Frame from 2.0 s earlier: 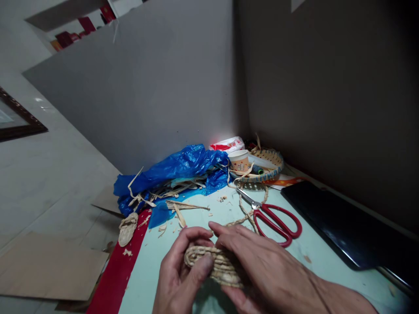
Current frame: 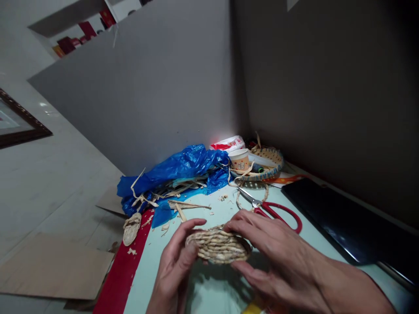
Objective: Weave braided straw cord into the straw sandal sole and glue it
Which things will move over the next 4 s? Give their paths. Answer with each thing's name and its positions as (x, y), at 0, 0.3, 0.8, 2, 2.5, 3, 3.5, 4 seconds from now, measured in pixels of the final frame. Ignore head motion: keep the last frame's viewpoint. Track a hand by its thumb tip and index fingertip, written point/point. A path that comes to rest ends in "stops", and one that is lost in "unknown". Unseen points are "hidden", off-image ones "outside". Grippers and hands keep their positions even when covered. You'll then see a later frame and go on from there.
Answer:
oval woven straw sandal sole: (219, 246) (223, 244) (230, 253) (227, 237) (231, 262) (232, 253) (231, 251) (235, 235)
left hand: (194, 232)/(202, 222) (216, 255)/(203, 213) (221, 263)/(228, 233) (183, 213)/(191, 201) (236, 242)/(232, 259) (228, 234)/(230, 246) (231, 237)/(223, 248) (213, 223)/(229, 223)
right hand: (239, 258)/(225, 238) (243, 259)/(229, 229) (243, 269)/(227, 229) (239, 246)/(233, 223) (248, 278)/(230, 242) (246, 253)/(230, 231) (243, 238)/(224, 209) (239, 216)/(234, 210)

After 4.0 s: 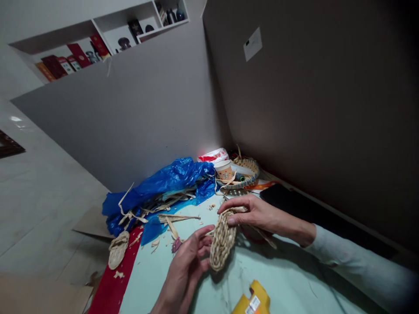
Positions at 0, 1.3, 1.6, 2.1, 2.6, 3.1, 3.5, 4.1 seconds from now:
oval woven straw sandal sole: (223, 241) (229, 252) (237, 231) stops
left hand: (202, 230)/(216, 229) (201, 240)/(203, 243) (200, 228)/(197, 224) (210, 201)/(212, 200) unknown
right hand: (224, 221)/(220, 216) (223, 209)/(220, 202) (226, 196)/(226, 199) (227, 198)/(228, 197) (239, 182)/(238, 185) (235, 189)/(234, 194) (243, 201)/(241, 202) (249, 187)/(248, 190)

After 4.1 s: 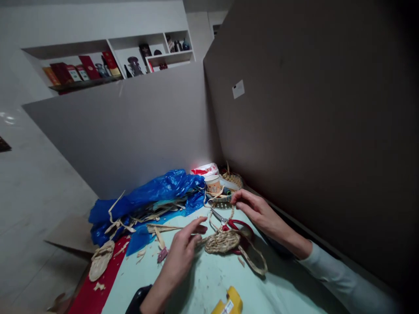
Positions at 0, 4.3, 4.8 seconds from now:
oval woven straw sandal sole: (222, 242) hidden (194, 270)
braided straw cord: (258, 260) (217, 250) (218, 251)
right hand: (230, 200)/(230, 203) (217, 241)/(224, 255) (217, 244)/(233, 255)

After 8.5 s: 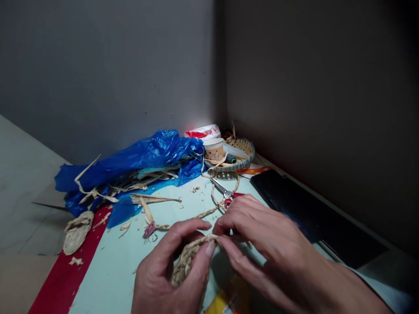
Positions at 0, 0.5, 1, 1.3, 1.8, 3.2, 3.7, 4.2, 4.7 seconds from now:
oval woven straw sandal sole: hidden (195, 277) (196, 282) (193, 284) (193, 285) (184, 297) (188, 297) (190, 293) (186, 291)
braided straw cord: (216, 237) (224, 240) (215, 249) (214, 247) (216, 249) (206, 254) (211, 254) (215, 251) (208, 248)
right hand: (209, 238)/(209, 227) (228, 236)/(222, 239) (230, 244)/(220, 255) (226, 235)/(219, 247) (225, 238)/(220, 242) (235, 274)/(211, 265) (220, 253)/(211, 251) (218, 237)/(210, 233) (225, 245)/(210, 248)

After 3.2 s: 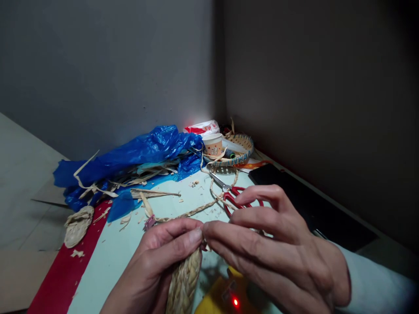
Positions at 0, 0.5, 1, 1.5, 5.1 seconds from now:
left hand: (214, 234)/(209, 222) (214, 232)/(212, 229) (217, 234)/(210, 234) (207, 228)/(205, 227) unknown
right hand: (233, 257)/(210, 251) (219, 239)/(210, 238) (217, 224)/(209, 221) (224, 231)/(209, 234) unknown

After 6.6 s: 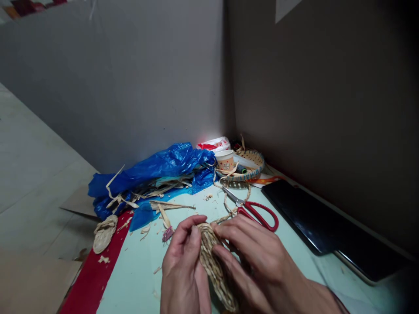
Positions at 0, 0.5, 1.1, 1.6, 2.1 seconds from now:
oval woven straw sandal sole: (216, 266) (236, 257) (226, 271) (217, 266) (204, 269)
braided straw cord: (226, 218) (226, 218) (226, 218) (226, 218) (219, 234)
left hand: (201, 224)/(199, 220) (181, 218)/(177, 216) (217, 237)/(219, 233) (212, 232)/(217, 223) (205, 234)/(206, 226)
right hand: (222, 248)/(207, 240) (222, 225)/(221, 228) (220, 243)/(221, 238) (215, 244)/(218, 235) (222, 228)/(223, 230)

